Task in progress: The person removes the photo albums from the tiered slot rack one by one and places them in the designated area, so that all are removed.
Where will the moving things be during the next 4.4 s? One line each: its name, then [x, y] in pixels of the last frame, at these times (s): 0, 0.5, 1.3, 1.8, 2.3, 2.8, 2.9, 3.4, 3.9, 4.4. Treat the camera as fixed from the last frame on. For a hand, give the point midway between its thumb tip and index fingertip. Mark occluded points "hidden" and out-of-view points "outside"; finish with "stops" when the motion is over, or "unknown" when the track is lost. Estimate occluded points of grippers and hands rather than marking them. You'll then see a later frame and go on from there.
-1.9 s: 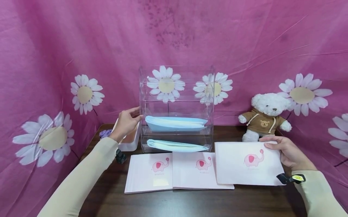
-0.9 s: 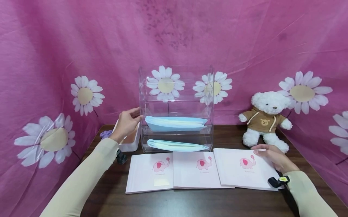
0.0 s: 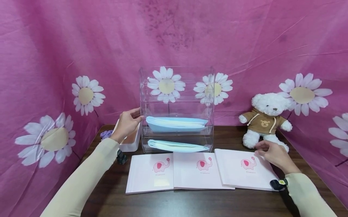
right hand: [261, 150] [274, 128] [242, 105] [214, 113] [200, 121] [194, 124] [194, 125] [192, 123] [191, 119] [195, 113]

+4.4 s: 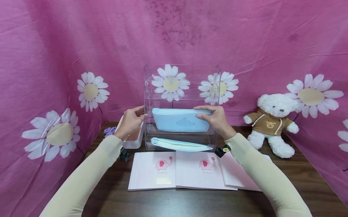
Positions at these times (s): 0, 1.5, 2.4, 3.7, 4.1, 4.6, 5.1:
light blue whale photo album: [182, 120] [190, 127] [187, 168] [178, 200] stops
right hand: [199, 112] [224, 115] [212, 150] [193, 179] [192, 181] [193, 177] [194, 173]

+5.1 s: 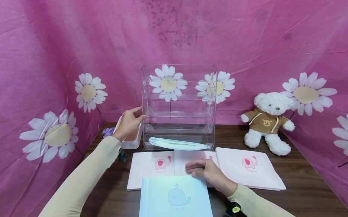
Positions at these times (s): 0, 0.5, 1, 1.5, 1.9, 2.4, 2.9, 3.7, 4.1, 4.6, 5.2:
light blue whale photo album: [179, 144] [179, 144] [179, 144] [179, 144] [178, 142] [178, 138] [179, 135] [183, 127] [190, 125] [199, 124] [214, 136]
right hand: [192, 172] [195, 164] [206, 147] [196, 147] [195, 143] [195, 133] [195, 127] [202, 116] [211, 112] [227, 111] [240, 121]

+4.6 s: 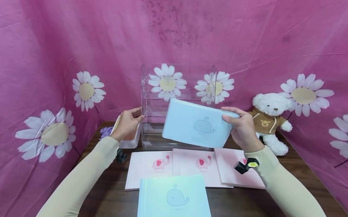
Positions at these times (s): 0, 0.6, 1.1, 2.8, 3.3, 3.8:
light blue whale photo album: [199, 124] [213, 136] [229, 146] [243, 189] [240, 195] [241, 197]
right hand: [226, 111] [239, 121] [256, 130] [262, 167] [257, 170] [256, 173]

